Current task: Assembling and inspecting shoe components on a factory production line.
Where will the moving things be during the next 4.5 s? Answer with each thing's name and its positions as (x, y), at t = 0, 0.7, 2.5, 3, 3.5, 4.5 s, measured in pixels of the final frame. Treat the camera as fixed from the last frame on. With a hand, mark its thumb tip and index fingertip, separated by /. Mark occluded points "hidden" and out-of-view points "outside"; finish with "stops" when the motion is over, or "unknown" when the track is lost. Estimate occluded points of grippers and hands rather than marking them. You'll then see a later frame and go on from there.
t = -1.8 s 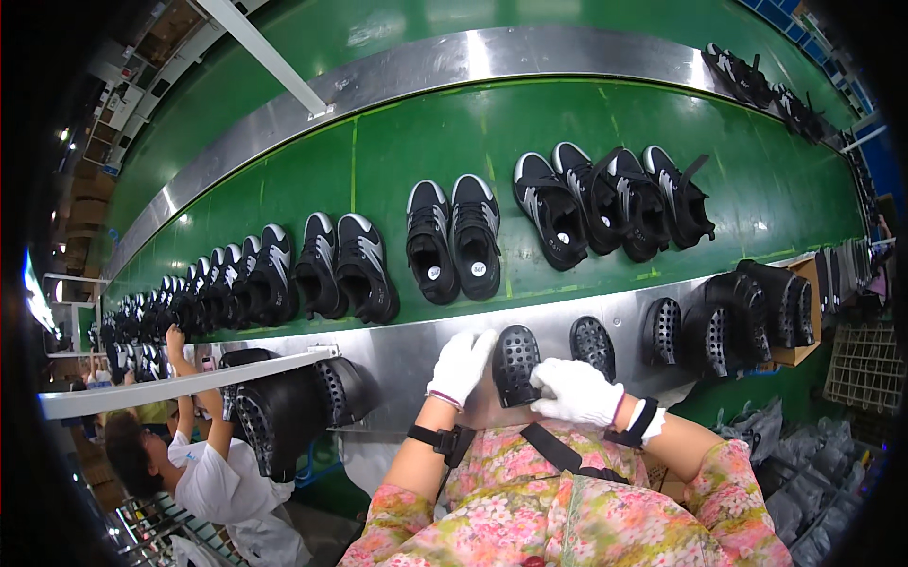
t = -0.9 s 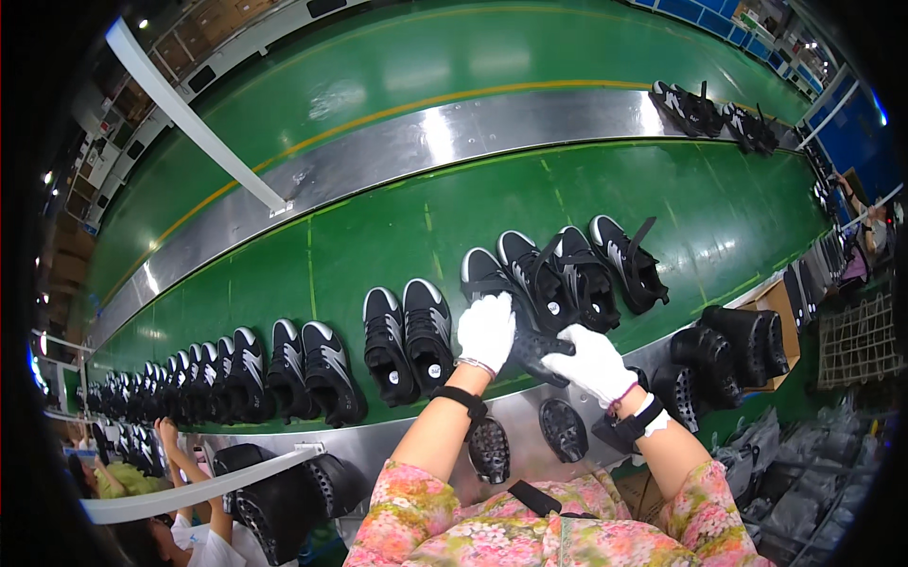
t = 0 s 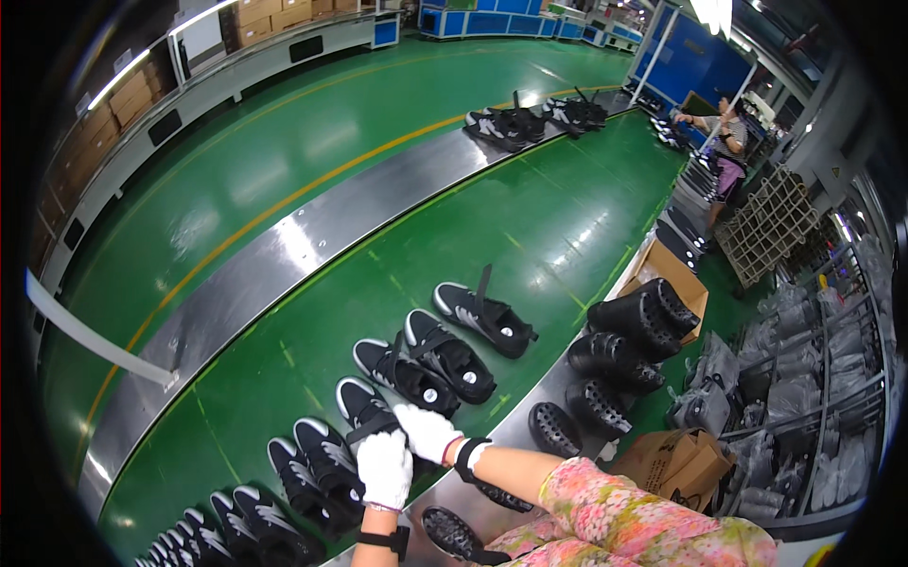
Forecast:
black and grey sneaker: (367, 412) (358, 428) (357, 443) stops
black and grey sneaker: (404, 376) (404, 376) (404, 376) (404, 376) (404, 376) (382, 397)
black perforated shoe insert: (504, 493) (504, 493) (504, 493) (511, 474) (460, 481) (430, 424)
left hand: (401, 449)/(399, 440) (392, 452)/(380, 438) (392, 489)/(367, 478) (448, 500)/(430, 486) (439, 459)/(443, 443) (404, 413)/(391, 413)
right hand: (401, 429)/(399, 414) (398, 437)/(385, 422) (523, 470)/(522, 466) (541, 494)/(532, 489) (498, 502)/(478, 479) (434, 432)/(440, 410)

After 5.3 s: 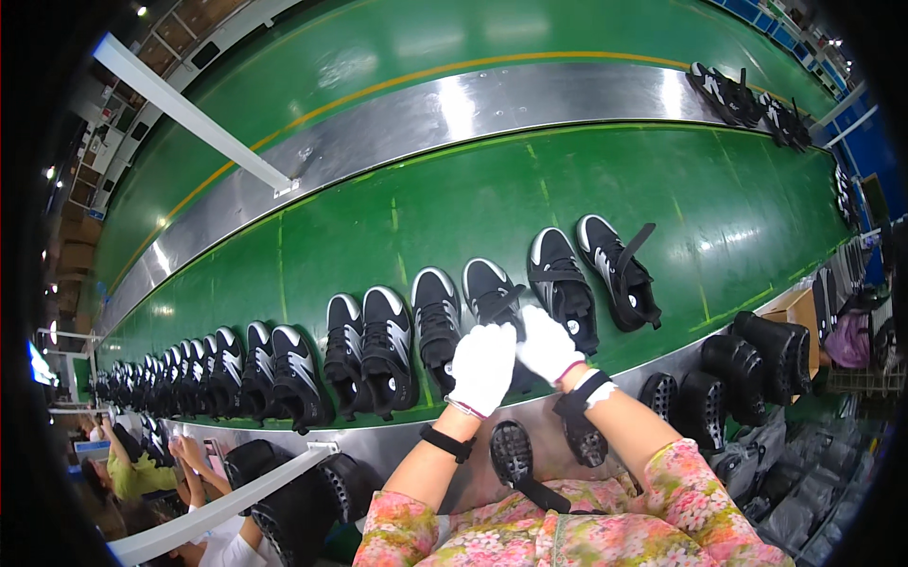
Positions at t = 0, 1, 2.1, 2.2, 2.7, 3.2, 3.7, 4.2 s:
black and grey sneaker: (494, 305) (494, 319) (486, 334) stops
black perforated shoe insert: (511, 454) (511, 454) (524, 440) (535, 449) (535, 477) (537, 474) (530, 464) (555, 419)
left hand: (505, 345)/(503, 339) (490, 358)/(486, 341) (523, 440)/(501, 433) (518, 434)/(499, 433) (539, 462)/(519, 441) (537, 465)/(523, 447) (511, 452)/(500, 439) (532, 376)/(540, 373)
right hand: (517, 336)/(522, 314) (517, 339)/(518, 352) (540, 477)/(538, 469) (544, 474)/(543, 467) (556, 475)/(552, 453) (545, 467)/(549, 439) (548, 456)/(553, 429) (571, 441)/(569, 409)

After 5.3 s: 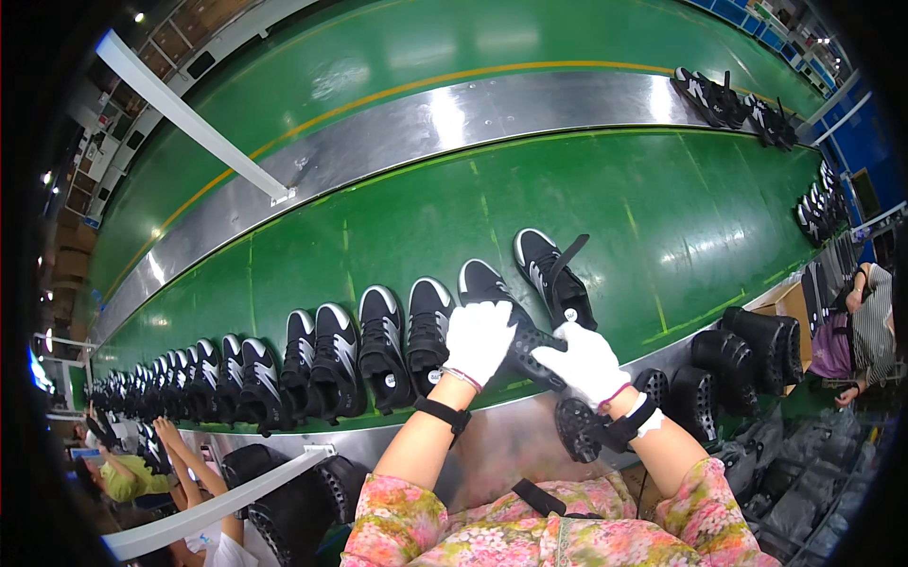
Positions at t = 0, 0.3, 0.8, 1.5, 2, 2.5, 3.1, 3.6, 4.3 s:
black and grey sneaker: (490, 295) (481, 294) (475, 294) (483, 312) (488, 325) (488, 325) (483, 325) stops
black perforated shoe insert: (577, 430) (577, 430) (577, 430) (577, 430) (577, 430) (577, 430) (577, 430) (594, 419) (579, 371)
left hand: (511, 324)/(501, 309) (506, 323)/(498, 319) (495, 324)/(491, 315) (500, 349)/(499, 330) (456, 344)/(470, 352) (477, 350)/(480, 358) (479, 353)/(461, 341) (508, 404)/(506, 395) (559, 337)/(546, 325)
right hand: (537, 353)/(559, 346) (505, 337)/(523, 325) (498, 340)/(513, 324) (520, 332)/(514, 311) (508, 324)/(503, 315) (506, 327)/(500, 317) (614, 417)/(609, 404) (613, 436)/(605, 415) (578, 383)/(587, 357)

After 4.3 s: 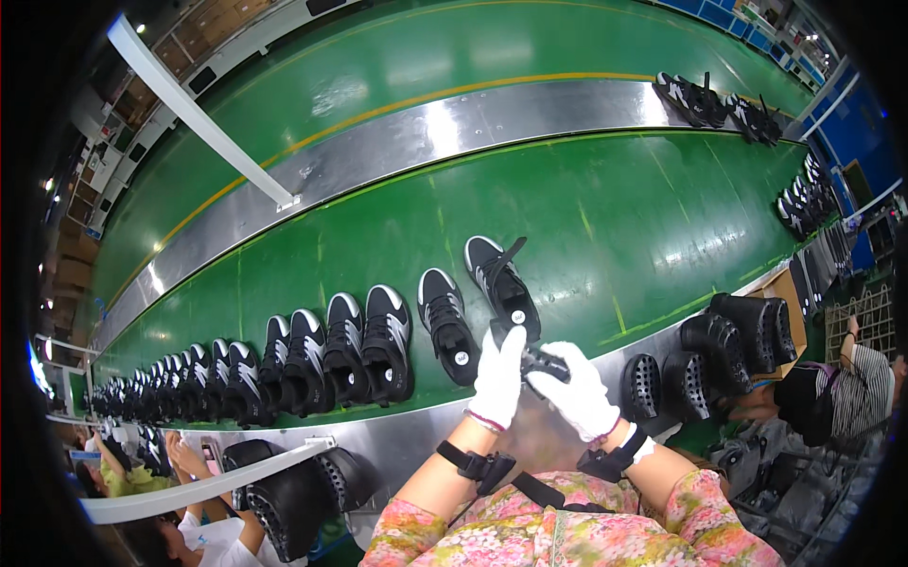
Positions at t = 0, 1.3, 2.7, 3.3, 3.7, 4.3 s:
black and grey sneaker: (502, 288) (481, 280) (489, 317) stops
left hand: (516, 331)/(506, 320) (507, 318)/(500, 306) (480, 390)/(474, 387) (492, 443)/(481, 447) (493, 441)/(483, 445) (503, 464)/(496, 468)
right hand: (537, 376)/(547, 351) (510, 308)/(517, 290) (539, 379)/(545, 377) (586, 438)/(590, 424) (585, 433)/(592, 423) (583, 430)/(584, 422)

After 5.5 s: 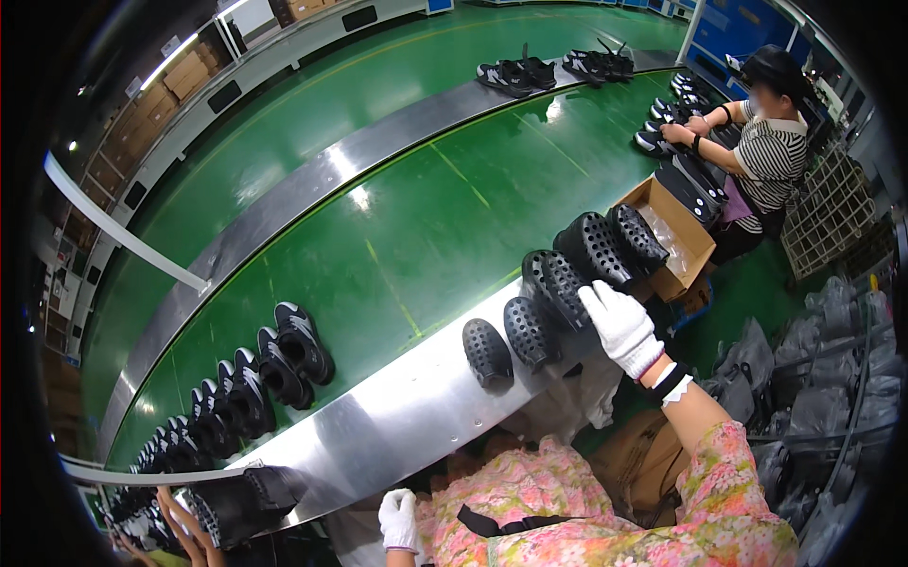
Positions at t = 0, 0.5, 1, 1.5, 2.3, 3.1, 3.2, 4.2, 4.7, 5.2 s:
black perforated shoe insert: (638, 235) (679, 224) (637, 234) (638, 236) (638, 236) (638, 236) (638, 236) (638, 236) hidden hidden
left hand: (407, 495)/(407, 495) (399, 487)/(404, 489) (402, 497)/(405, 498) (407, 494)/(407, 493) (411, 500)/(410, 499) (412, 501)/(412, 500) (413, 503)/(413, 502) (436, 516)/(437, 516) (468, 539)/(477, 541) (447, 536)/(453, 535)
right hand: (598, 317)/(585, 291) (705, 256)/(705, 229) (665, 261)/(661, 235) (614, 307)/(600, 283) (575, 322)/(591, 282) (572, 311)/(602, 296) (571, 309)/(601, 295) (579, 286)/(565, 259) (577, 274)/(567, 248) (454, 360)/(443, 354)

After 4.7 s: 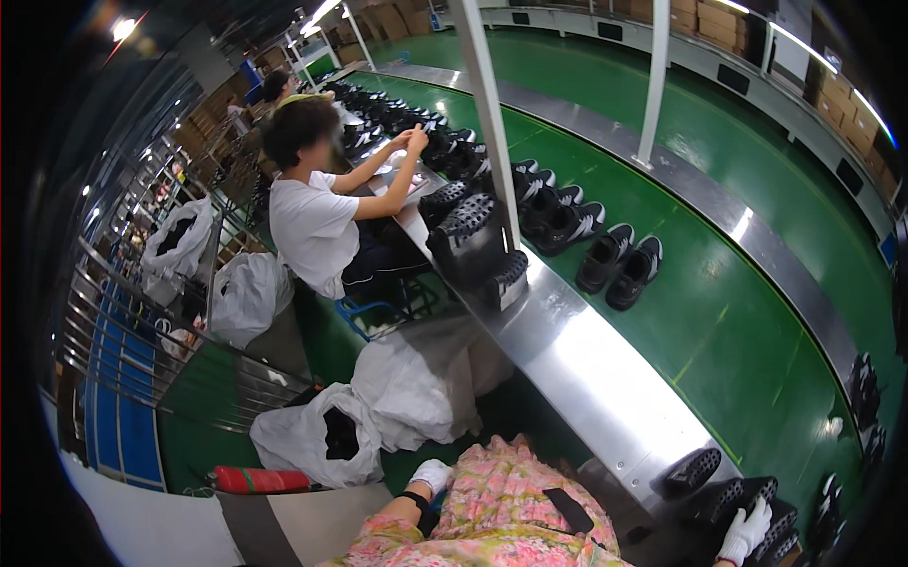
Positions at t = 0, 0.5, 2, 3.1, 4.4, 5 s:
left hand: (453, 472)/(449, 480) (452, 451)/(451, 455) (432, 495)/(437, 501) (432, 512)/(436, 518) (362, 452)/(365, 455) (367, 455)/(367, 454)
right hand: (742, 515)/(763, 498) (690, 442)/(695, 432) (532, 379)/(531, 373) (452, 408)/(457, 400) (424, 339)/(426, 337) (364, 450)/(358, 448)

